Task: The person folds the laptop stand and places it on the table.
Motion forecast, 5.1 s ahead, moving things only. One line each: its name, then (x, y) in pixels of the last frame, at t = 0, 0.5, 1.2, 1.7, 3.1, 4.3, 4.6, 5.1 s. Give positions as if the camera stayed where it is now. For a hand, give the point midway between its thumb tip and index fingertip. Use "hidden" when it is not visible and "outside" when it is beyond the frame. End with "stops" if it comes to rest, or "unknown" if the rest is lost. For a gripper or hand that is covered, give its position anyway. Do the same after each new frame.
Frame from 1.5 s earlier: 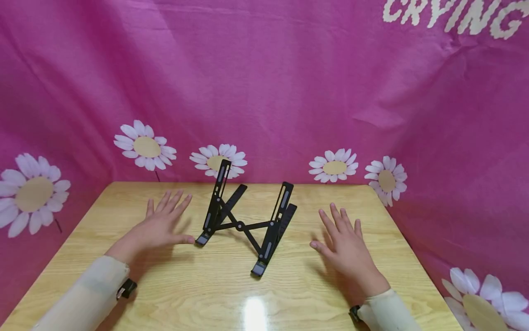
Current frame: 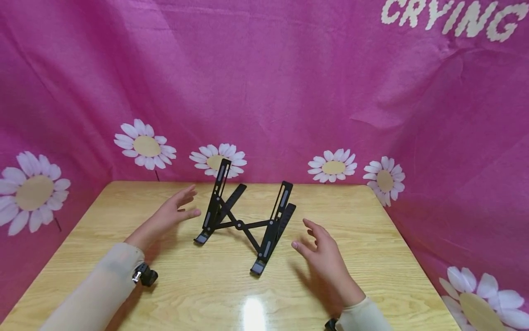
left hand: (204, 196) (208, 199) (214, 203) (216, 206) (217, 212) (218, 218) stops
right hand: (300, 228) (291, 231) (280, 234) (276, 235) (280, 230) (284, 222) stops

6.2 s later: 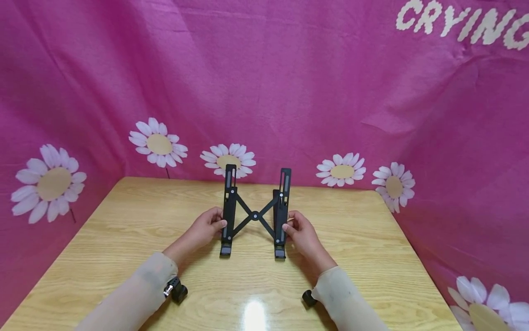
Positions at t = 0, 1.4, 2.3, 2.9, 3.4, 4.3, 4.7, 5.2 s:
left hand: (231, 218) (240, 219) (248, 220) (251, 220) (254, 220) stops
right hand: (285, 219) (275, 219) (275, 220) (276, 219) (271, 220) (270, 220) (270, 222) (280, 209)

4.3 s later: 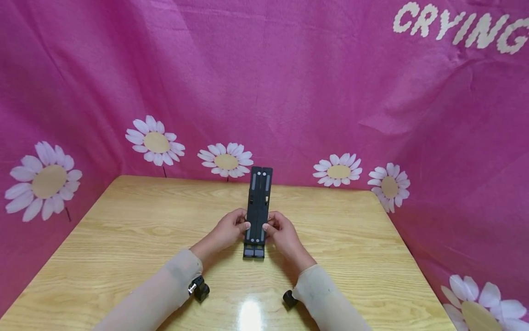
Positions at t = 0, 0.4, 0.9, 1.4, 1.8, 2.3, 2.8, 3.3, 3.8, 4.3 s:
black folding laptop stand: (258, 210) (258, 210) (258, 210) (258, 210) (258, 211) (264, 212) stops
left hand: (255, 219) (254, 219) (252, 222) (253, 235) stops
right hand: (267, 219) (267, 222) (277, 208) (274, 175) (271, 177) (278, 179) (278, 179) (284, 179) (284, 180) (288, 181)

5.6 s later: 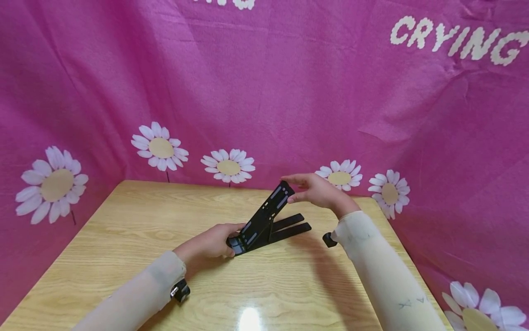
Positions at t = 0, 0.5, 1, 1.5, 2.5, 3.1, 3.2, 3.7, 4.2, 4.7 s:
left hand: (247, 236) (246, 234) (244, 234) (247, 234) (286, 194) (294, 192) stops
right hand: (286, 188) (289, 190) (288, 191) (289, 192) (308, 221) (311, 228) (311, 228) (309, 228) (308, 232) (308, 235)

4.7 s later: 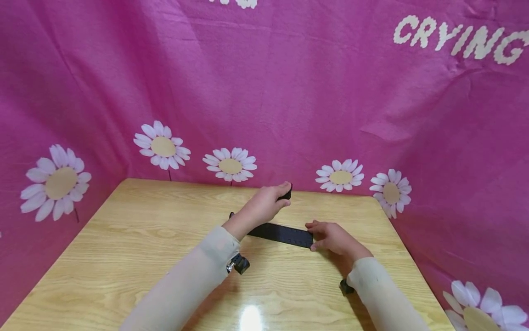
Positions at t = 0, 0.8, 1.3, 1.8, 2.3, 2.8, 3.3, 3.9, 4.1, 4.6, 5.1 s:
left hand: (293, 190) (293, 191) (292, 191) (291, 192) (290, 193) (287, 195) (284, 196) (282, 196) (280, 196) (272, 195) (268, 195)
right hand: (309, 234) (308, 240) (305, 243) (302, 246) (300, 249) (302, 249) (298, 249) (290, 252) (288, 253) (278, 257) (275, 258)

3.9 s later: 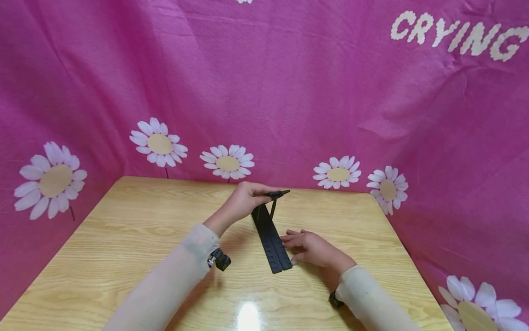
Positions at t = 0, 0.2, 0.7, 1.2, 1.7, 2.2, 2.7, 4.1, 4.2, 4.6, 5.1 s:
left hand: (279, 193) (277, 193) (269, 193) (265, 193) (266, 192) (263, 194) (261, 194) (257, 210) stops
right hand: (288, 249) (285, 250) (276, 254) (272, 255) (271, 255) (275, 240) (275, 227) (268, 213) stops

